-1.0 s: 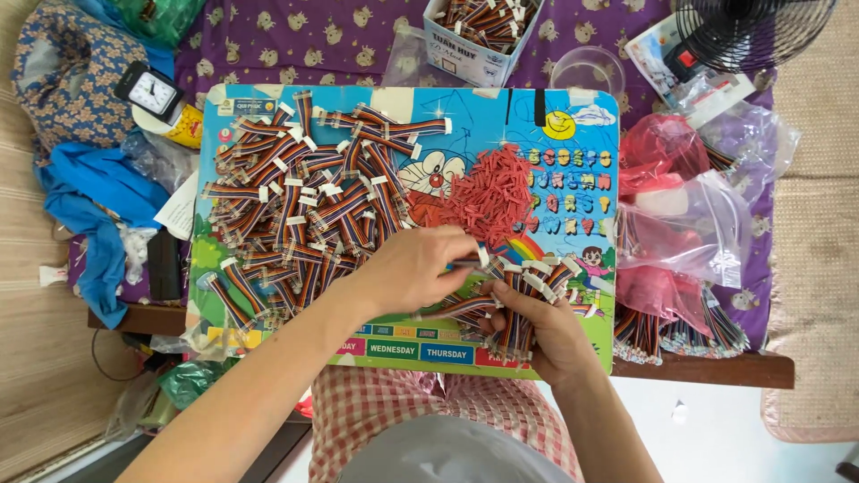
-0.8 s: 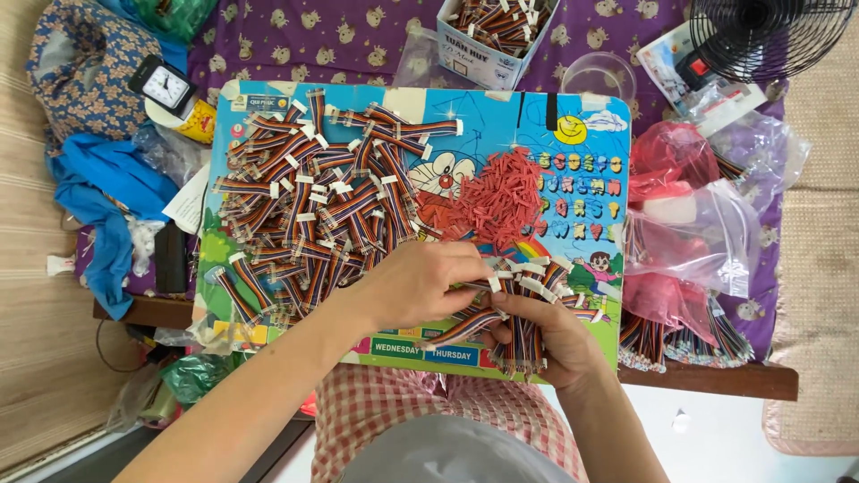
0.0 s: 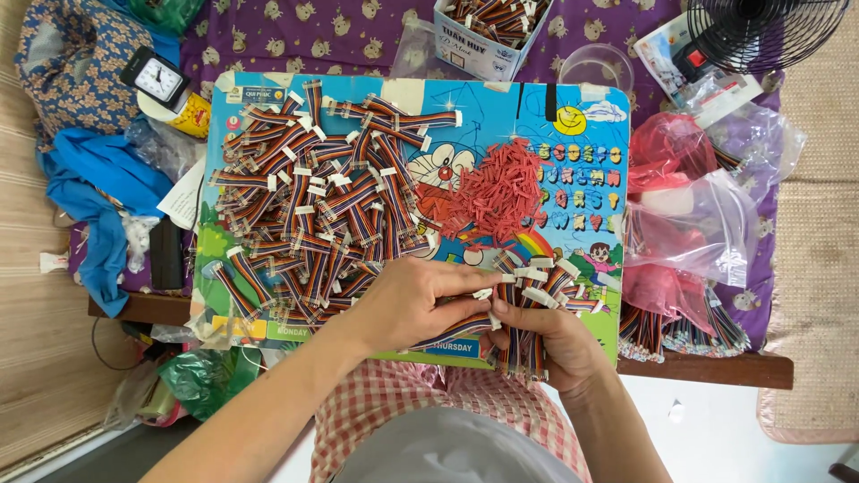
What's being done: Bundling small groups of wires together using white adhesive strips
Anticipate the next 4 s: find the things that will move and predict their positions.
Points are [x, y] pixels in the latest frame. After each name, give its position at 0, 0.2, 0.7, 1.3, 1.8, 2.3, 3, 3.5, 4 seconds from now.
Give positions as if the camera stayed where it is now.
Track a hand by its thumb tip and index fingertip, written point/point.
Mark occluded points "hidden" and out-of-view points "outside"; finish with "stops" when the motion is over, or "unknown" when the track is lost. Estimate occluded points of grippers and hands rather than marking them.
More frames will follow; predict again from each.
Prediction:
bundle of ribbon wires with white connectors: [526, 317] [518, 316] [522, 311] [517, 310] [518, 308] [516, 311] [520, 311] [515, 314] [509, 317]
multicolored ribbon wire with white connector: [462, 298] [451, 299] [447, 304] [441, 298] [443, 289] [452, 301] [443, 309] [451, 308] [463, 289]
left hand: [487, 304]/[504, 280] [479, 304]/[490, 278] [475, 317]/[485, 295] [474, 311]/[478, 301] [477, 313]/[473, 306] [468, 303]/[481, 285] [456, 314]/[483, 292] [467, 318]/[484, 305] [479, 295]/[490, 274]
right hand: [489, 317]/[488, 305] [479, 303]/[481, 295] [472, 316]/[478, 306] [474, 320]/[481, 307] [466, 311]/[470, 300] [474, 302]/[479, 296] [479, 313]/[487, 301] [469, 314]/[475, 306] [479, 308]/[485, 284]

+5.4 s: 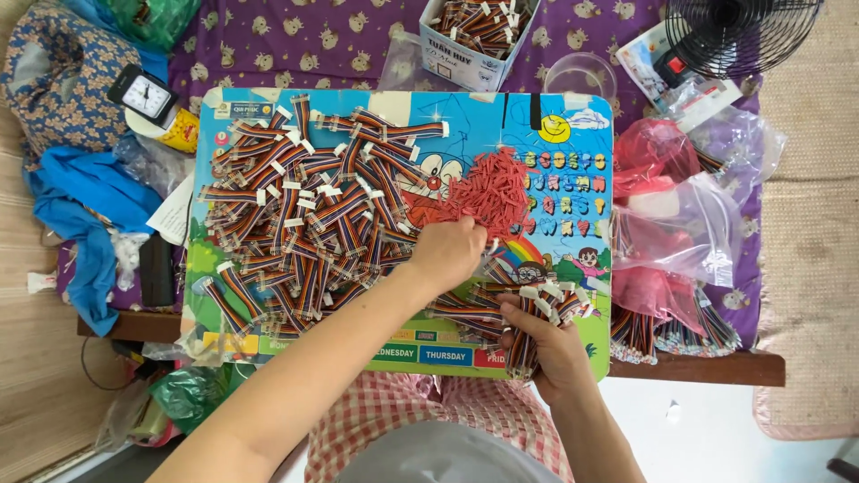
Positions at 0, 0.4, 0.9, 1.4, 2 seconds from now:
bundle of ribbon wires with white connectors: [533, 322] [514, 315] [512, 328] [507, 327] [506, 335]
multicolored ribbon wire with white connector: [483, 255] [464, 280] [451, 321] [444, 321] [436, 330]
left hand: [475, 249]/[476, 251] [475, 287]/[481, 278] [468, 323]/[480, 309] [470, 322]/[475, 299] [463, 339]/[472, 316]
right hand: [496, 305]/[501, 300] [486, 291]/[487, 287] [481, 311]/[481, 307] [478, 312]/[477, 304] [475, 325]/[473, 330]

